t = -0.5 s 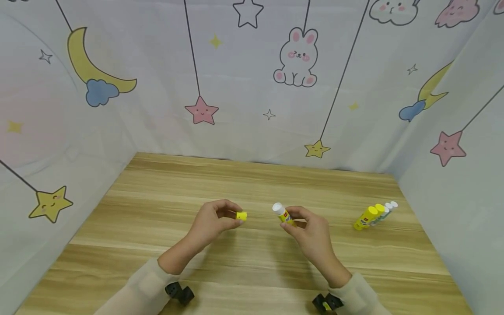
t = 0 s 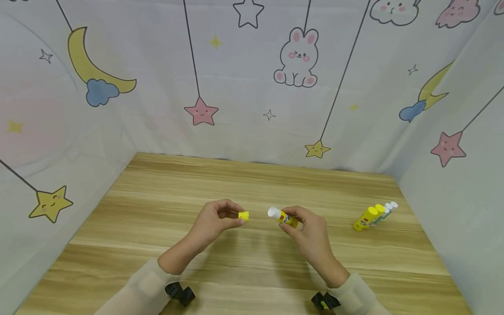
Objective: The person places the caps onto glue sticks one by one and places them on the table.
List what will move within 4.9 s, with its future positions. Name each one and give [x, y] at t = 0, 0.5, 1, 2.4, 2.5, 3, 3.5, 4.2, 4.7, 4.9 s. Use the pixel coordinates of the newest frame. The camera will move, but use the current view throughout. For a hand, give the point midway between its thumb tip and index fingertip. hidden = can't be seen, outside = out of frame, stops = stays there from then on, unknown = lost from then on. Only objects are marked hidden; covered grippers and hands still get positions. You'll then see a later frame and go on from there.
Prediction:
yellow glue stick: [283, 218] [280, 218] [279, 220] [273, 224] stops
yellow glue stick cap: [243, 215] [245, 216] [247, 217] [255, 221] [255, 221] [256, 224] [257, 224] stops
left hand: [241, 216] [242, 217] [243, 216] [250, 220] [251, 220] [253, 222] stops
right hand: [275, 218] [274, 218] [274, 219] [269, 222] stops

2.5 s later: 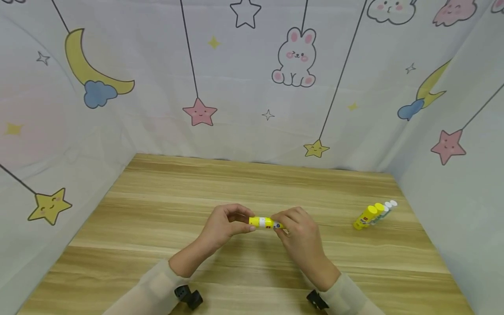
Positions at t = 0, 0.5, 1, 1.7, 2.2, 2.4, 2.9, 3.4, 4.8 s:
yellow glue stick: [272, 224] [272, 226] [271, 226] [269, 225] [270, 224] [272, 223] [271, 224] [270, 227] [347, 218]
yellow glue stick cap: [254, 221] [256, 224] [257, 224] [257, 223] [259, 222] [259, 221] [259, 221] [261, 224] [356, 215]
left hand: [251, 220] [252, 223] [253, 223] [253, 222] [254, 221] [255, 221] [254, 221] [258, 222] [237, 209]
right hand: [268, 222] [267, 223] [266, 223] [264, 222] [266, 220] [267, 220] [266, 222] [257, 223] [344, 214]

